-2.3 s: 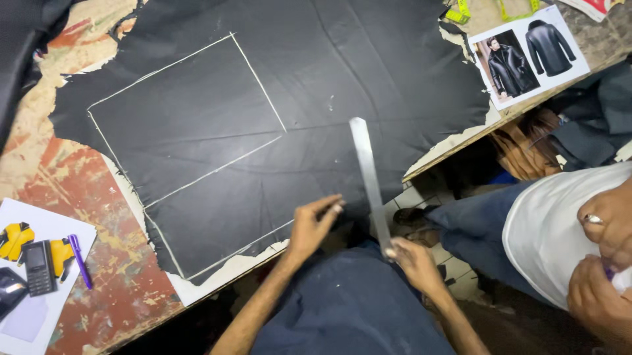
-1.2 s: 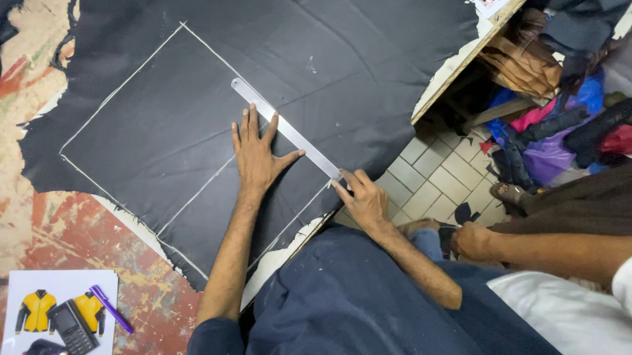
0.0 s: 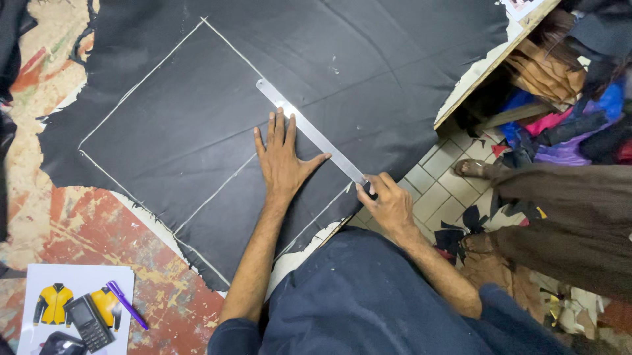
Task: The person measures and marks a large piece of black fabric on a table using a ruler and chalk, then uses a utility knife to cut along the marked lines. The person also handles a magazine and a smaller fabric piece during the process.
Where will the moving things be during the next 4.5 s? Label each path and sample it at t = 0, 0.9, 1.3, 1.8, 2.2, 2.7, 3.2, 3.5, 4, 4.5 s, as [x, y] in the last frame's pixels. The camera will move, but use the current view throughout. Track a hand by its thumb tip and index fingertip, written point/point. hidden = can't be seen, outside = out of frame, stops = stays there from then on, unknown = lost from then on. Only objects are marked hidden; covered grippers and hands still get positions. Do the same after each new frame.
steel ruler: [311, 132] [315, 132] [315, 133] [317, 133] [314, 132] [312, 130] [301, 136] [324, 133] outside outside
small piece of chalk: [367, 187] [281, 85] [269, 79] [281, 86] [370, 175] [353, 185] [358, 180] [398, 146] outside outside
left hand: [331, 156]/[290, 116] [335, 155]/[291, 113] [337, 158]/[292, 115] [337, 158]/[292, 117] [336, 156]/[292, 115] [321, 147]/[319, 126] [312, 149]/[311, 132] [344, 132]/[348, 122] [442, 82]/[440, 62] [466, 61]/[463, 49]
right hand: [359, 188]/[365, 177] [289, 85]/[284, 78] [275, 78]/[275, 70] [288, 90]/[286, 83] [372, 177]/[373, 171] [353, 188]/[353, 182] [357, 183]/[353, 179] [391, 150]/[387, 145] outside outside

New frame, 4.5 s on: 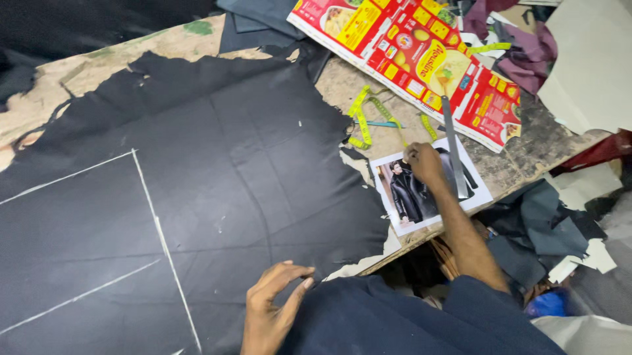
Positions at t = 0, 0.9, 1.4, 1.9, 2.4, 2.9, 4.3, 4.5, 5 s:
yellow measuring tape: [363, 113] [321, 170] [285, 230] [274, 266] [298, 246] [295, 242] [55, 205] [51, 207] [53, 210]
left hand: [306, 280]/[304, 269] [252, 284]/[256, 258] [150, 334]/[150, 322] outside [226, 299]/[228, 285] [260, 262]/[244, 244] [38, 223]/[9, 225] [33, 227]/[0, 228] [23, 237]/outside
right hand: [407, 156]/[409, 150] [281, 277]/[267, 275] [360, 206]/[339, 196] [385, 197]/[365, 178] [372, 154]/[374, 135] [294, 215]/[278, 209] [100, 184]/[115, 180] [100, 185]/[115, 181] [104, 188]/[117, 183]

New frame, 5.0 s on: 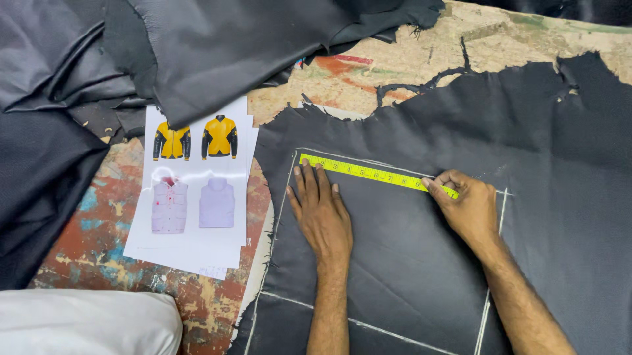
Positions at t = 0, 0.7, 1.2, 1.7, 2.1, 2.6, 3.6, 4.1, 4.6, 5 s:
yellow measuring tape: [371, 174] [373, 173] [372, 175] [417, 186] [410, 185] [406, 181] stops
left hand: [335, 186]/[317, 166] [335, 186]/[316, 164] [339, 187]/[319, 166] [342, 188]/[320, 170] [337, 190]/[316, 170] [329, 184]/[309, 169] [318, 185]/[313, 166] stops
right hand: [426, 183]/[436, 183] [425, 183]/[432, 184] [428, 184]/[437, 185] [520, 200]/[525, 201] [511, 205]/[520, 202] [507, 201]/[515, 198] [507, 199]/[513, 197] stops

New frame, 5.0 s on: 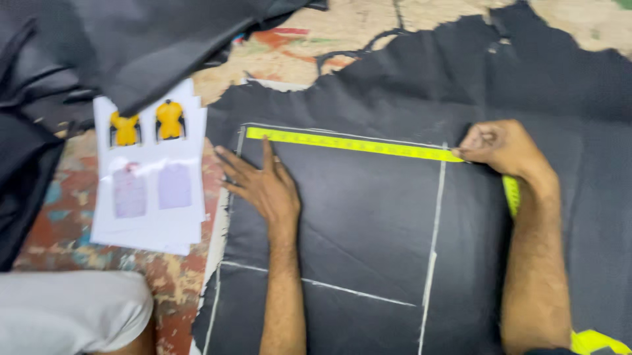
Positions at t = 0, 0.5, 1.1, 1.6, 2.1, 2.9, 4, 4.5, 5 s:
yellow measuring tape: [360, 146] [362, 146] [364, 147] [362, 148] [361, 146] [479, 260] outside outside outside
left hand: [277, 160]/[265, 137] [275, 160]/[265, 138] [274, 159]/[264, 139] [275, 161]/[266, 142] [286, 156]/[254, 134] outside unknown
right hand: [459, 154]/[462, 152] [459, 152]/[463, 150] [457, 153]/[460, 151] [455, 156]/[463, 153] [457, 150]/[463, 148] [439, 174]/[443, 170] outside outside outside

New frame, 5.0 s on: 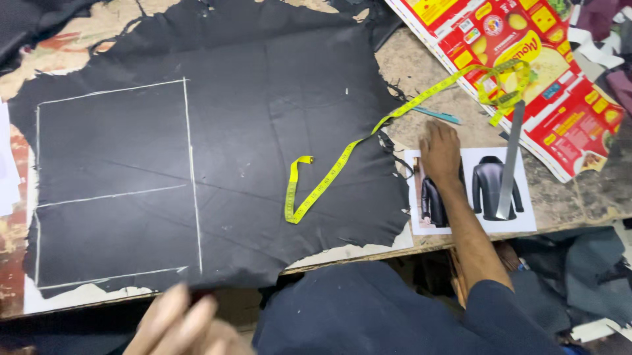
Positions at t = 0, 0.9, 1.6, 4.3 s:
yellow measuring tape: [405, 108] [405, 108] [433, 126] hidden
teal utility knife: [437, 115] [471, 111] [452, 128] hidden
left hand: [265, 274]/[234, 248] [346, 232]/[355, 225] [338, 232]/[347, 223] [282, 227]/[269, 226]
right hand: [422, 138]/[428, 121] [472, 124]/[472, 117] [443, 131]/[452, 117] outside

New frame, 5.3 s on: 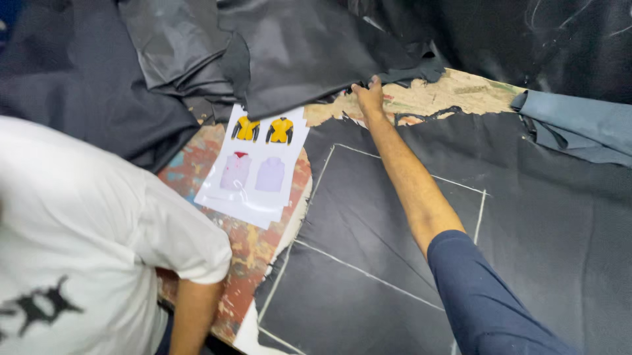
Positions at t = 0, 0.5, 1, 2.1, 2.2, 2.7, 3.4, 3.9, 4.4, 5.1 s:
unmarked black leather hide: [311, 54] [308, 39] [548, 214] [439, 340] [439, 352] outside outside outside outside outside
left hand: [278, 257]/[262, 251] [303, 274]/[291, 258] [314, 268]/[345, 254] outside outside outside outside outside outside outside
right hand: [346, 72]/[373, 57] outside outside outside outside outside outside outside unknown

